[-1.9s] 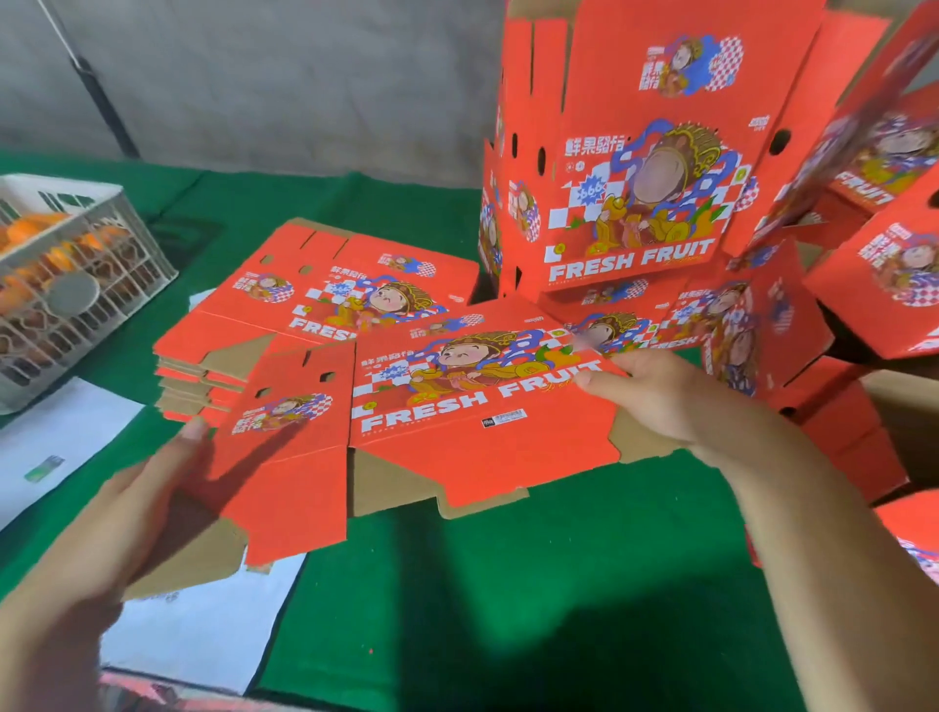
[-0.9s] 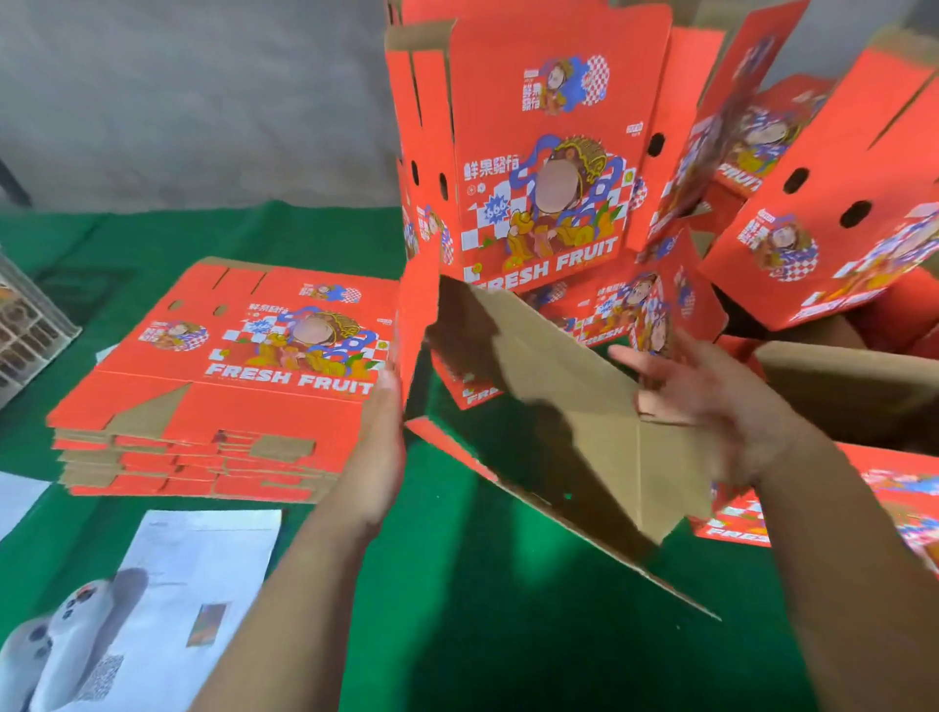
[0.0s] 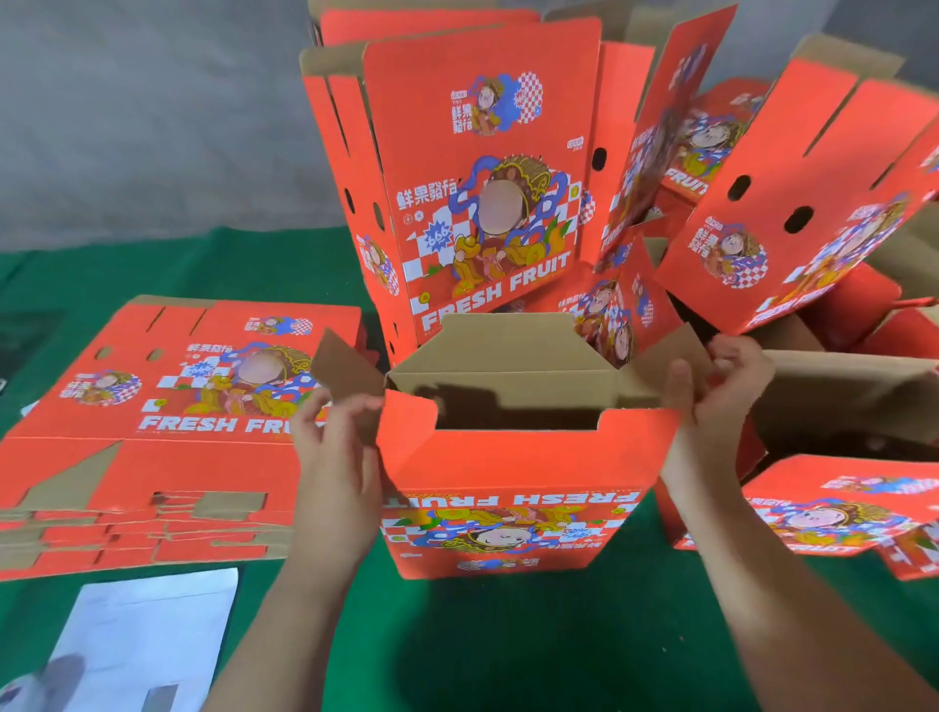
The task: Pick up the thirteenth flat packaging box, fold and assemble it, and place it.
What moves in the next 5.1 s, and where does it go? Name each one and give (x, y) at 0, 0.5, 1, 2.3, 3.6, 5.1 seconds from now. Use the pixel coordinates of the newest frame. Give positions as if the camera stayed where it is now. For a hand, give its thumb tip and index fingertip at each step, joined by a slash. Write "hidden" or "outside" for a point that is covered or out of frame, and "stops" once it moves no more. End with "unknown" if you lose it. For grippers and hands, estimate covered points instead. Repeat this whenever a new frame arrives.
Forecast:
red Fresh Fruit cardboard box: (511, 455) (506, 462) (504, 475) (510, 482) (572, 463) (621, 446)
left hand: (351, 448)/(381, 404) (400, 429)/(346, 378) (427, 460)/(444, 411) (479, 437)/(429, 382) (477, 518)/(458, 457) (537, 494)/(517, 484)
right hand: (676, 365)/(697, 346) (602, 430)/(676, 346) (496, 446)/(513, 370) (532, 439)/(593, 363) (650, 508)/(662, 504) (665, 526)/(666, 537)

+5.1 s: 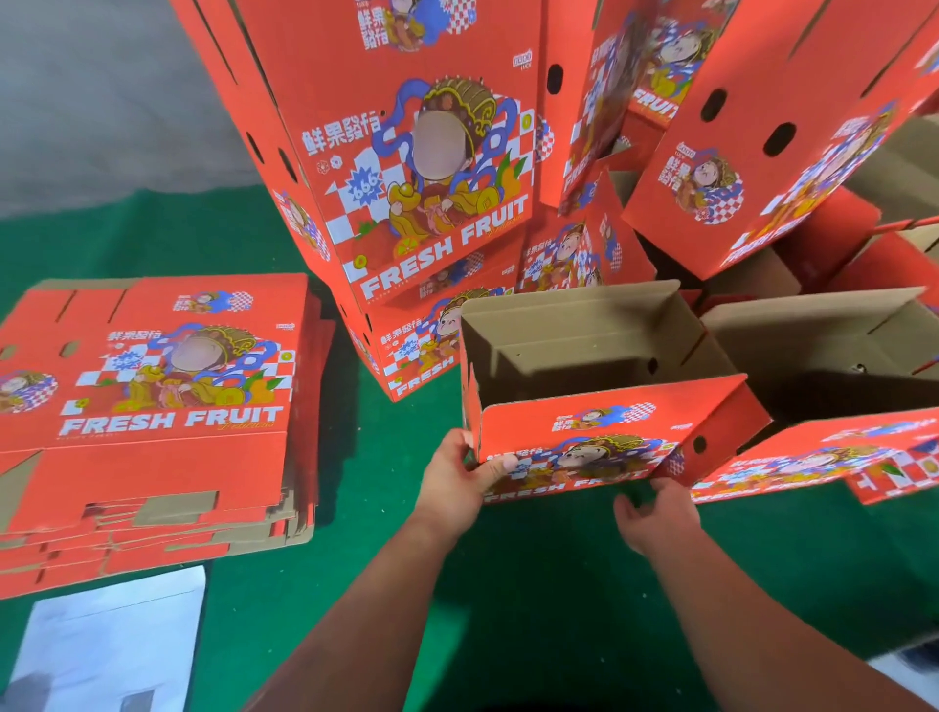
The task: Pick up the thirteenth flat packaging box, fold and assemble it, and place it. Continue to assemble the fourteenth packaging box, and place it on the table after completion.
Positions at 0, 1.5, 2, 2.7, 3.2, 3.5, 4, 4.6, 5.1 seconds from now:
red Fresh Fruit cardboard box: (594, 404) (669, 388) (687, 393) stops
red Fresh Fruit cardboard box: (132, 396) (132, 396) (132, 396) (154, 399) (241, 438) (299, 451) (366, 443) (393, 445) (381, 423)
left hand: (510, 462)/(489, 453) (569, 445)/(555, 431) (503, 447)/(509, 437) (313, 493)/(326, 448) (191, 528)/(176, 502) (106, 608)/(116, 606) (282, 661)/(272, 605) (245, 599)/(127, 527) (205, 526)/(138, 463)
right hand: (642, 477)/(643, 487) (688, 460)/(676, 452) (524, 463)/(517, 462) (347, 447)/(340, 446) (400, 436)/(385, 427) (448, 427)/(434, 417) (499, 417)/(509, 448) (520, 378)/(555, 423) (511, 377)/(504, 399)

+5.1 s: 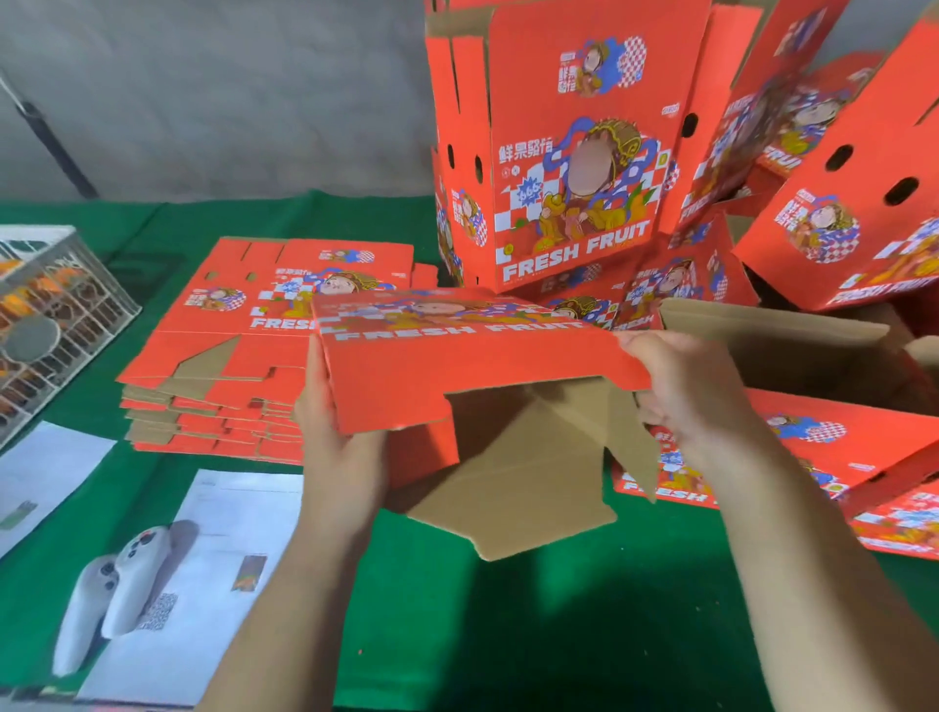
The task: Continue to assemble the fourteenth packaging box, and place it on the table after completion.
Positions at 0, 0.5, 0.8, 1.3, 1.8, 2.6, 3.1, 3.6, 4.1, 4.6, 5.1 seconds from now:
red Fresh Fruit cardboard box: (477, 396) (493, 387) (459, 343) (507, 381) (516, 302) (529, 368) (514, 350) (528, 373) (522, 392) (519, 393) (523, 401)
red Fresh Fruit cardboard box: (565, 147) (564, 143) (551, 121) (541, 122) (539, 110) (516, 102) stops
left hand: (383, 394)/(342, 348) (403, 387)/(374, 353) (392, 348)/(384, 341) (438, 372)/(386, 332) (473, 287)/(453, 302) (497, 323)/(497, 321) (488, 357)/(453, 322) (560, 374)/(491, 300) (410, 327)/(425, 327) (405, 348)/(424, 341) (431, 375)/(407, 326)
right hand: (619, 338)/(608, 358) (635, 317)/(615, 316) (577, 304)/(570, 293) (647, 306)/(633, 308) (625, 252)/(628, 240) (572, 299)/(598, 256) (593, 357)/(629, 274) (609, 356)/(633, 271) (659, 334)/(691, 265) (663, 318)/(650, 300) (596, 376)/(612, 343)

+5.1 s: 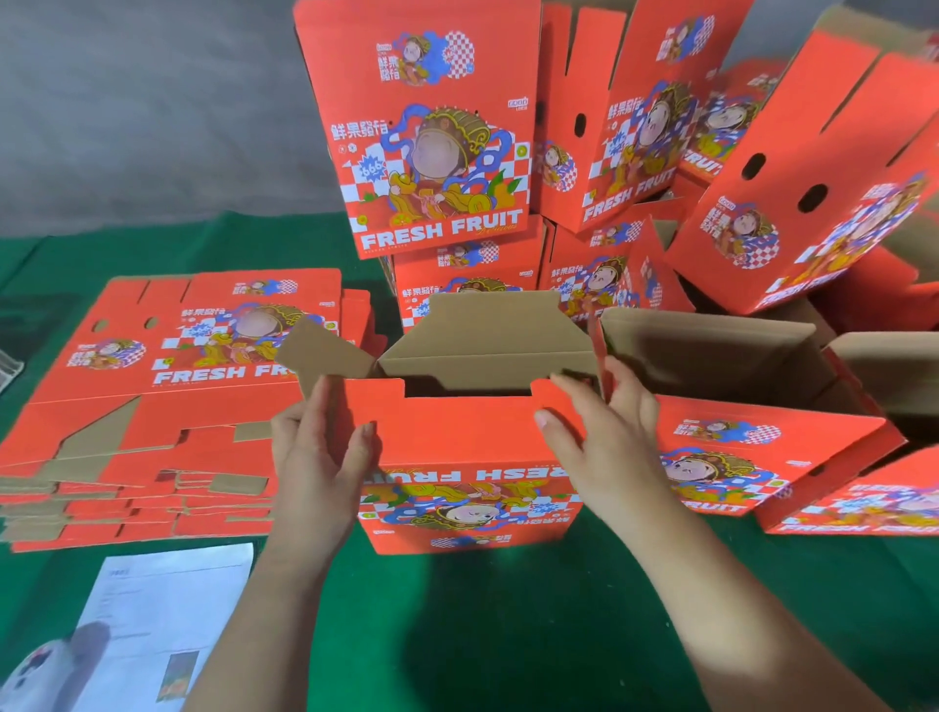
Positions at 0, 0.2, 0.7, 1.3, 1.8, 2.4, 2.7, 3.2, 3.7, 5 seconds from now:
red Fresh Fruit cardboard box: (472, 433) (472, 437) (474, 435) (472, 433) (472, 431) (469, 451) (479, 454) (485, 456) (468, 361) (821, 219)
left hand: (364, 431)/(331, 378) (334, 424)/(326, 383) (383, 424)/(401, 381) (410, 376)/(401, 319) (408, 373)/(382, 317) (417, 393)/(386, 375) (435, 415)/(383, 350) (339, 397)/(341, 402) (383, 422)/(372, 395) (674, 352)/(653, 275)
right hand: (543, 413)/(555, 374) (547, 413)/(584, 352) (536, 435)/(544, 342) (509, 425)/(530, 337) (544, 422)/(587, 331) (518, 365)/(536, 327) (494, 429)/(537, 353) (590, 336)/(578, 348) (580, 394)/(562, 354) (806, 319)/(889, 318)

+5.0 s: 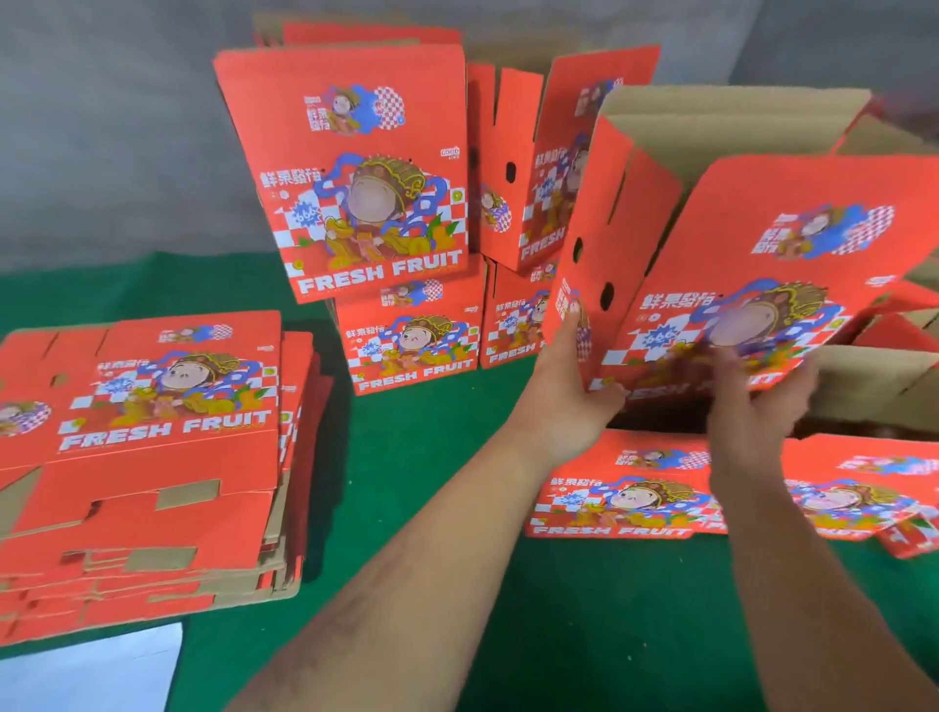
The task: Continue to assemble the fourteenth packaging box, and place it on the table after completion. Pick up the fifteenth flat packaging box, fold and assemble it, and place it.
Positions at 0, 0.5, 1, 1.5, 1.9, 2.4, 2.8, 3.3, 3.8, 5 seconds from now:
red Fresh Fruit cardboard box: (726, 264) (754, 241) (705, 336) stops
red Fresh Fruit cardboard box: (117, 437) (117, 437) (117, 437) (117, 437) (118, 426) (161, 438) (244, 460) (337, 479) (406, 469) (380, 434)
left hand: (610, 389)/(586, 315) (659, 375)/(639, 329) (538, 384)/(554, 375) (301, 477)/(299, 449) (292, 503)/(287, 463) (167, 545)/(136, 525) (196, 601)/(112, 572) (332, 552)/(298, 528) (306, 478)/(243, 421) (365, 475)/(320, 433)

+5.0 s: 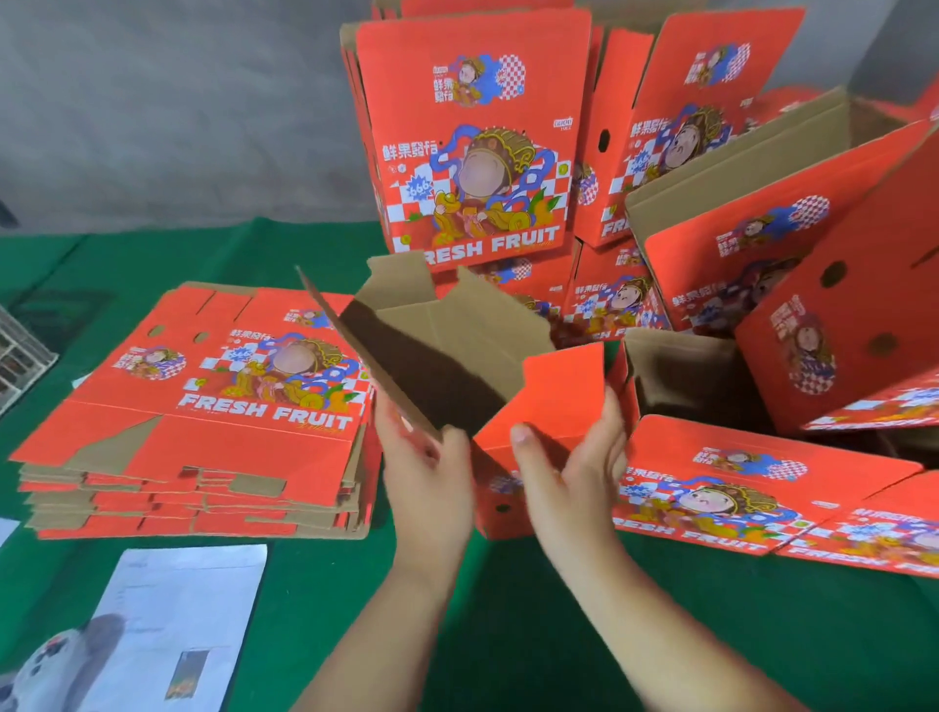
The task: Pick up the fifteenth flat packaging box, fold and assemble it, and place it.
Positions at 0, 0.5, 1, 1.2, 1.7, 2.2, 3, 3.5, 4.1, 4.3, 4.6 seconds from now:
red Fresh Fruit cardboard box: (477, 389) (475, 409) (510, 473) (518, 481) (482, 479) (488, 465) (481, 461) (484, 471) (486, 514) (485, 524) (494, 520)
left hand: (448, 432)/(409, 388) (401, 427)/(368, 389) (396, 435)/(382, 396) (405, 460)/(390, 423) (406, 481)/(385, 443) (368, 444)/(342, 391) (439, 416)/(451, 348) (443, 359)/(438, 321) (489, 478)/(447, 385) (457, 407)/(435, 389) (397, 422)/(415, 412)
right hand: (519, 432)/(598, 385) (598, 389)/(619, 331) (662, 382)/(655, 363) (683, 403)/(723, 390) (622, 454)/(616, 442) (606, 473)/(628, 388) (610, 488)/(586, 450) (604, 492)/(592, 440) (525, 488)/(566, 412) (531, 463)/(568, 420) (551, 435)/(575, 429)

